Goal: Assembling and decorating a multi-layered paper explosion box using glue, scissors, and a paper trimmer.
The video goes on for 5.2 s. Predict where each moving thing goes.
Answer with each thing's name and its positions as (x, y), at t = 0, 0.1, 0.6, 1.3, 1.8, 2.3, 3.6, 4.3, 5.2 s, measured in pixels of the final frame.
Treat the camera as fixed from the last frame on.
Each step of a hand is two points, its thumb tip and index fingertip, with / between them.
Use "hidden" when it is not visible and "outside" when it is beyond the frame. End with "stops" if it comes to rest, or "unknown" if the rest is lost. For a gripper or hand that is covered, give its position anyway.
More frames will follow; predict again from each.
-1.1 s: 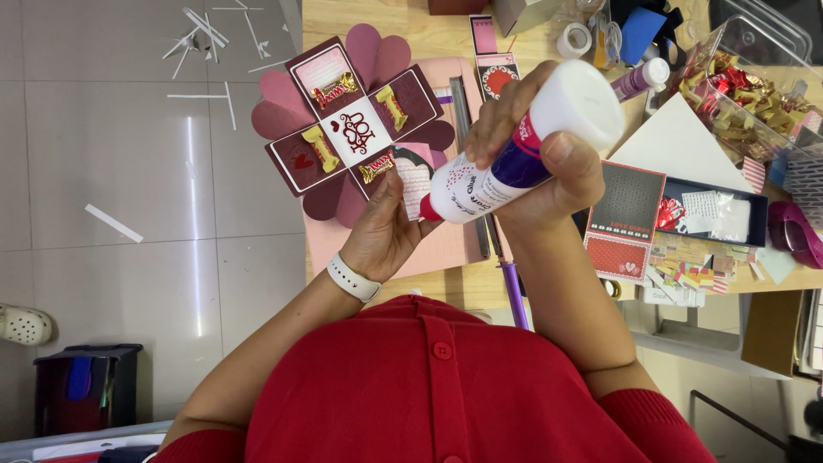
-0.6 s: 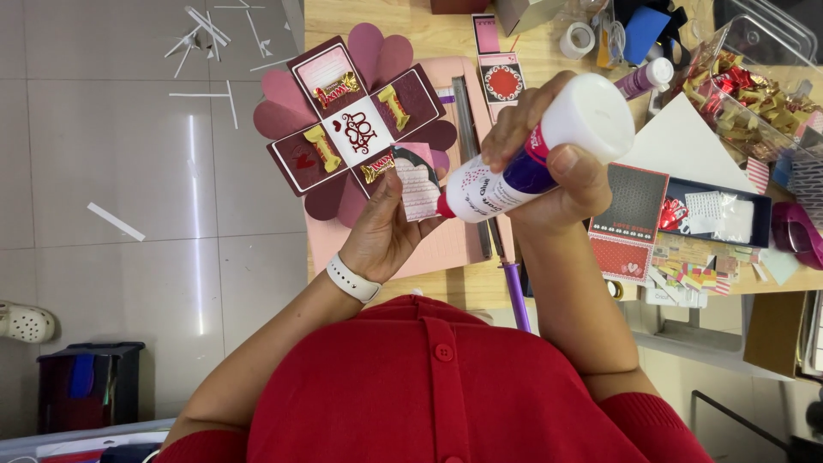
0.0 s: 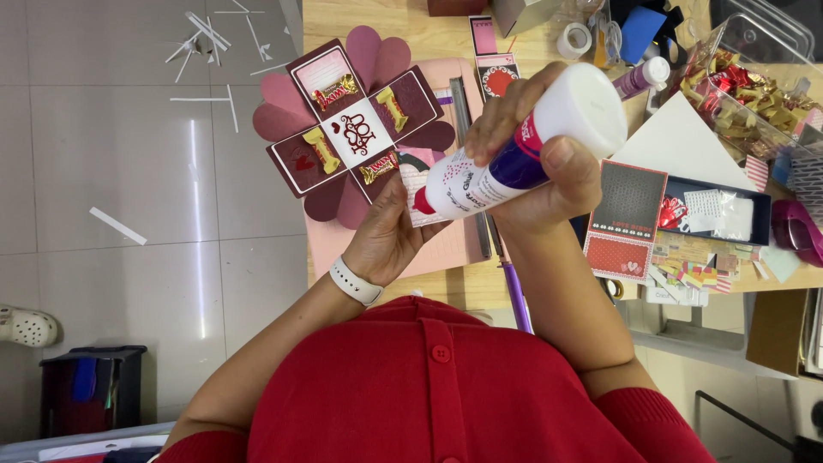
white glue bottle with red nozzle: (518, 152) (515, 145) (511, 134) (529, 114) (543, 119) (537, 88) (588, 68) (584, 75) (584, 75)
small pink paper card: (418, 190) (422, 196) (424, 198) (422, 191) (424, 188) (415, 193) (390, 147) (387, 166) (401, 202)
left hand: (402, 182)/(422, 171) (405, 184)/(424, 173) (411, 188)/(424, 175) (398, 186)/(423, 172) (400, 182)/(420, 171) (395, 191)/(418, 175) (401, 170)/(385, 109) (398, 190)/(382, 127) (407, 224)/(400, 167)
right hand: (545, 147)/(524, 112) (541, 140)/(521, 107) (529, 123)/(514, 95) (554, 87)/(527, 82) (566, 106)/(544, 95) (585, 49)/(575, 56) (588, 82)/(578, 68) (453, 151)/(450, 151) (432, 208)/(430, 213)

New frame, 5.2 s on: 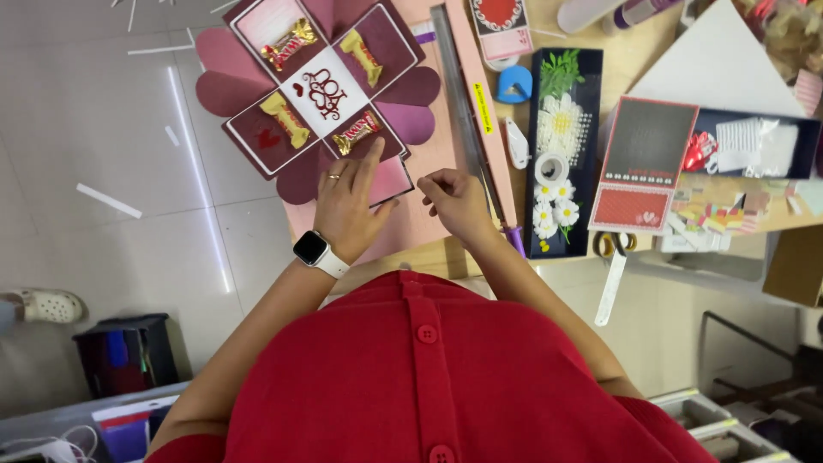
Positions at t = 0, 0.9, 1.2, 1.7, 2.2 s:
small pink paper card: (385, 181) (380, 137) (388, 127) (427, 127) (428, 135)
blue corner punch: (514, 85) (508, 95) (529, 90) (467, 132) (453, 141)
left hand: (395, 204)/(378, 143) (393, 158)/(370, 109) (402, 147)/(382, 95) (429, 154)/(424, 96) (424, 159)/(424, 100)
right hand: (422, 183)/(420, 188) (511, 99)/(519, 80) (525, 97)/(543, 79) (474, 131)/(480, 115) (465, 143)/(467, 124)

